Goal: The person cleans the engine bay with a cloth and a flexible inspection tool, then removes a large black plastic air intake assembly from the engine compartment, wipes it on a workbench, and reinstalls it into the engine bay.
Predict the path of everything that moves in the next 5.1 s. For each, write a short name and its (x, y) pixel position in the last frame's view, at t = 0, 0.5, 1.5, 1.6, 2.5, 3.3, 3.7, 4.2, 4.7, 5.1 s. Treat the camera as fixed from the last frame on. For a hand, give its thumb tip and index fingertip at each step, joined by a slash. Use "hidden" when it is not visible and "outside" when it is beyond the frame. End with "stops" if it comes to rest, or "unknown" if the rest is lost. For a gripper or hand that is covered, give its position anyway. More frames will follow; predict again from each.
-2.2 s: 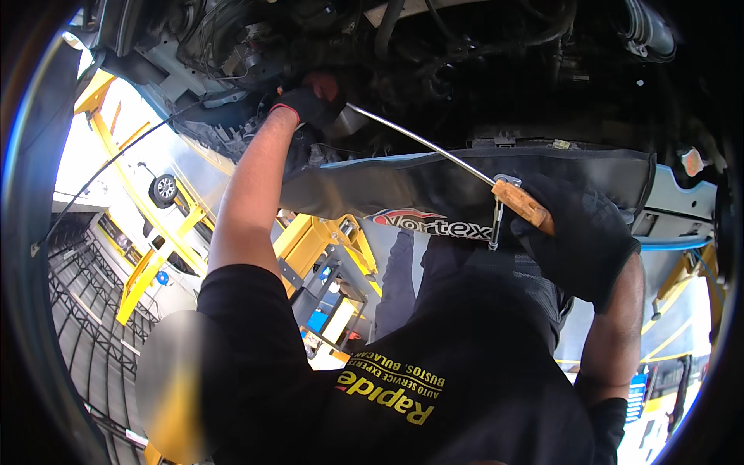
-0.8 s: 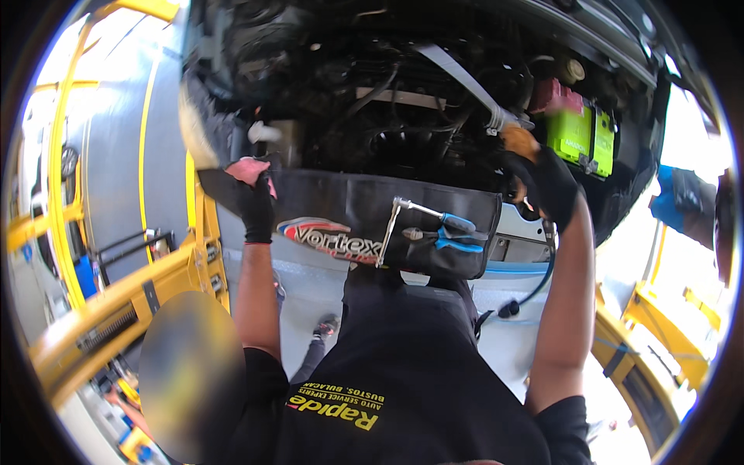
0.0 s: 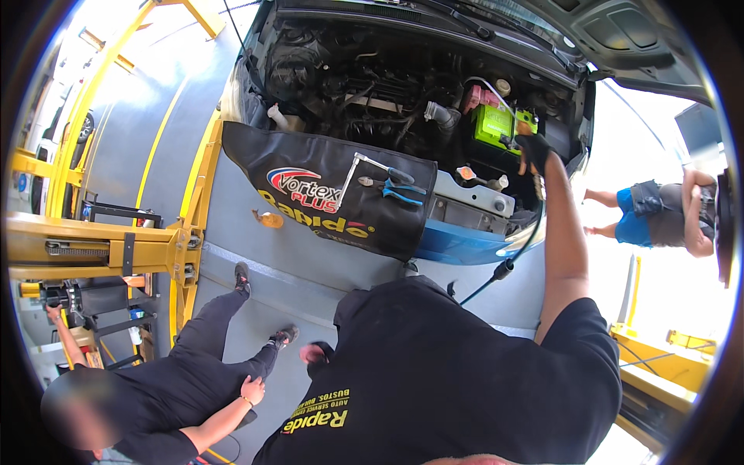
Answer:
orange air blow gun with long metal nozzle: (523, 128) (549, 173) (491, 279) (472, 291) (453, 160) (475, 166) (506, 170) (508, 166) (491, 174) (479, 175)
pink and dark cleaning cloth: (314, 353) (288, 289) (284, 309) (284, 311) (297, 354) (301, 345) (305, 349) (303, 348) (306, 349) (301, 340)
left hand: (320, 335)/(314, 338) (301, 287)/(297, 286) (288, 312)/(284, 314) (288, 314)/(284, 316) (304, 354)/(299, 356) (308, 348)/(304, 351) (310, 352)/(305, 354) (312, 351)/(306, 354) (315, 353)/(308, 357) (308, 342)/(305, 342)
right hand: (515, 138)/(518, 149) (553, 180)/(552, 191) (491, 270)/(494, 282) (474, 281)/(478, 289) (451, 156)/(451, 161) (468, 182)/(486, 167) (493, 185)/(504, 178) (498, 181)/(505, 178) (484, 189)/(492, 183) (481, 196)/(498, 186)

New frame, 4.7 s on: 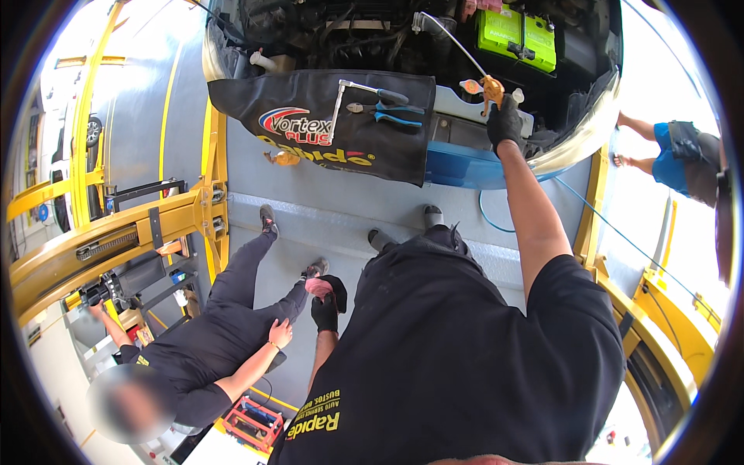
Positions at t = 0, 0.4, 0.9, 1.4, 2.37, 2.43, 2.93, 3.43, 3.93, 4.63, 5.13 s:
orange air blow gun with long metal nozzle: (492, 87) (474, 89) (376, 145) hidden hidden hidden hidden hidden hidden hidden hidden
pink and dark cleaning cloth: (323, 288) (316, 281) (249, 207) (178, 226) (152, 280) (156, 280) (175, 336) (170, 336) (141, 307) (119, 258) (120, 259)
black plastic air intake assembly: hidden hidden hidden hidden (123, 281) (123, 281) (123, 281) (123, 281) (123, 281) (123, 281) (103, 287)
left hand: (331, 292)/(327, 296) (321, 283)/(320, 282) (256, 220)/(250, 212) (176, 226)/(176, 219) (150, 276)/(149, 279) (158, 282)/(158, 283) (174, 350)/(173, 343) (165, 344)/(161, 338) (137, 306)/(138, 304) (130, 284)/(132, 284) (112, 288)/(110, 288)
right hand: (494, 105)/(504, 98) (490, 113)/(509, 102) (268, 227)/(250, 215) (191, 186)/(198, 191) (150, 279)/(153, 286) (154, 281)/(156, 288) (176, 343)/(178, 342) (169, 333)/(172, 334) (134, 299)/(136, 302) (113, 252)/(114, 254) (112, 251)/(114, 254)

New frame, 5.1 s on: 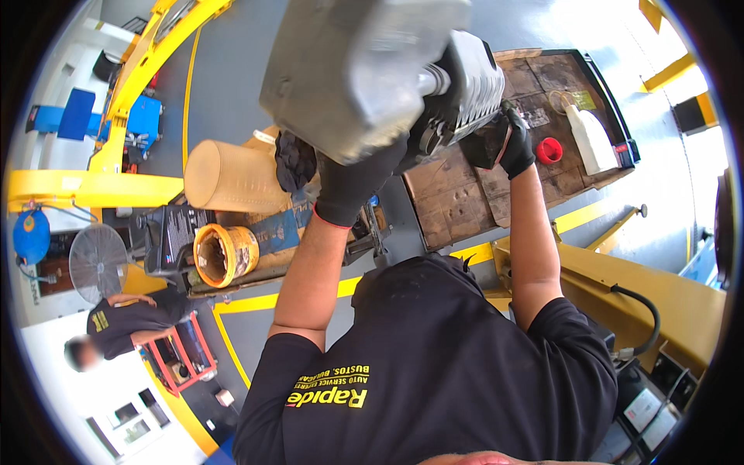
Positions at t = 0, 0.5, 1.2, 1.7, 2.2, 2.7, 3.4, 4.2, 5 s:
pink and dark cleaning cloth: (488, 142) (572, 174) (470, 186) (460, 186) (471, 191) (509, 122) (405, 98) (436, 108) (474, 144)
black plastic air intake assembly: (401, 87) (453, 160) (433, 171) (431, 169) (432, 171) (437, 175) (432, 179) stops
left hand: (399, 144)/(384, 119) (418, 185)/(433, 171) (402, 205)/(413, 198) (394, 204)/(407, 196) (399, 204)/(409, 196) (403, 204)/(413, 198) stops
right hand: (511, 108)/(488, 101) (593, 160)/(578, 146) (468, 205)/(454, 185) (459, 191)/(457, 172) (476, 197)/(469, 179) (500, 117)/(498, 108) (397, 126)/(402, 109) (435, 118)/(442, 93) (477, 154)/(468, 125)

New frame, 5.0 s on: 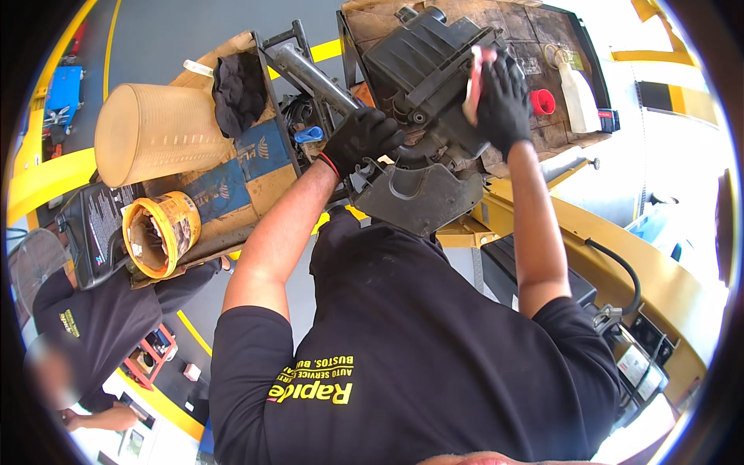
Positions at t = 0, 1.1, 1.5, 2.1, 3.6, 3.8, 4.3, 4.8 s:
pink and dark cleaning cloth: (479, 84) (446, 128) (449, 103) (490, 109) (458, 199) (417, 183) (498, 154) (474, 111)
left hand: (384, 140)/(401, 135) (378, 142)/(393, 129) (380, 143)/(393, 128) (388, 139)/(402, 131) (400, 139)/(408, 132) (389, 138)/(401, 131) (390, 135)/(405, 126) (380, 138)/(394, 127)
right hand: (480, 95)/(477, 61) (453, 118)/(442, 105) (463, 95)/(452, 80) (493, 113)/(488, 109) (449, 196)/(454, 185) (418, 196)/(424, 182) (506, 152)/(511, 151) (472, 125)/(468, 111)

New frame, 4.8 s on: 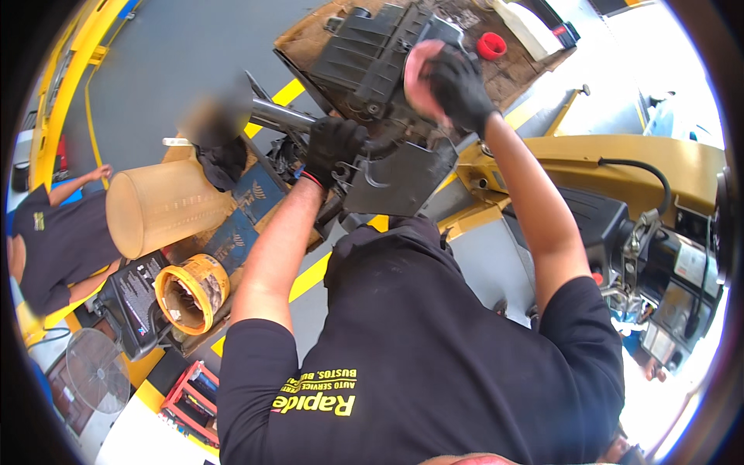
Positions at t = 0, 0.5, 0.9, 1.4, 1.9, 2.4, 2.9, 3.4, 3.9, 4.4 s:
pink and dark cleaning cloth: (428, 81) (395, 29) (350, 31) (346, 34) (327, 105) (255, 110) (277, 109) (351, 139) (456, 92) (462, 82)
left hand: (357, 143)/(363, 127) (360, 146)/(368, 137) (359, 149)/(365, 131) (362, 148)/(368, 134) (355, 150)/(363, 133) (228, 125)/(249, 100) (233, 95)/(247, 77) (236, 97)/(252, 83) (305, 127)/(291, 102) (347, 138)/(349, 129)
right hand: (433, 95)/(423, 84) (392, 30)/(393, 22) (347, 68)/(333, 44) (345, 56)/(337, 43) (332, 98)/(314, 93) (278, 125)/(258, 117) (281, 106)/(263, 94) (356, 135)/(348, 125) (467, 80)/(453, 67) (463, 65)/(459, 55)

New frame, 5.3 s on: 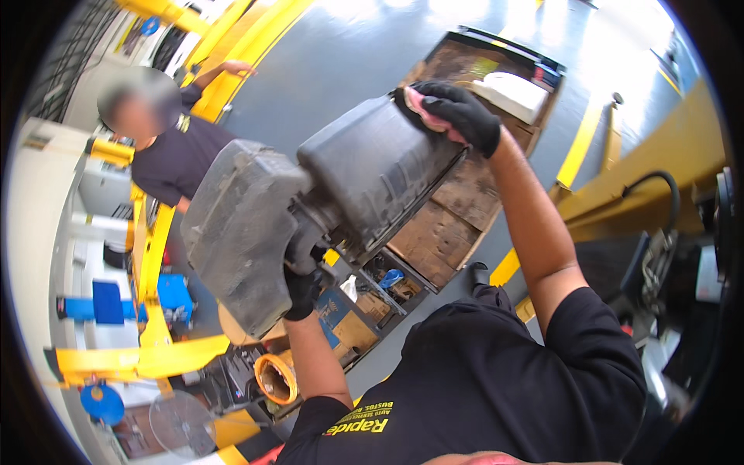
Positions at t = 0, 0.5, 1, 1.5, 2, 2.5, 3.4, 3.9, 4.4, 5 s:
pink and dark cleaning cloth: (430, 114) (536, 346) (585, 449) (601, 464) hidden hidden hidden hidden hidden hidden
black plastic air intake assembly: (331, 198) (407, 327) (520, 427) (610, 439) (679, 382) hidden hidden hidden hidden hidden
left hand: (318, 260)/(296, 230) (355, 292)/(347, 266) (460, 406)/(474, 393) (619, 429)/(618, 423) (680, 378)/(690, 351) unknown
right hand: (426, 104)/(410, 93) (541, 335)/(536, 310) (581, 449)/(592, 433) outside/(611, 455) unknown

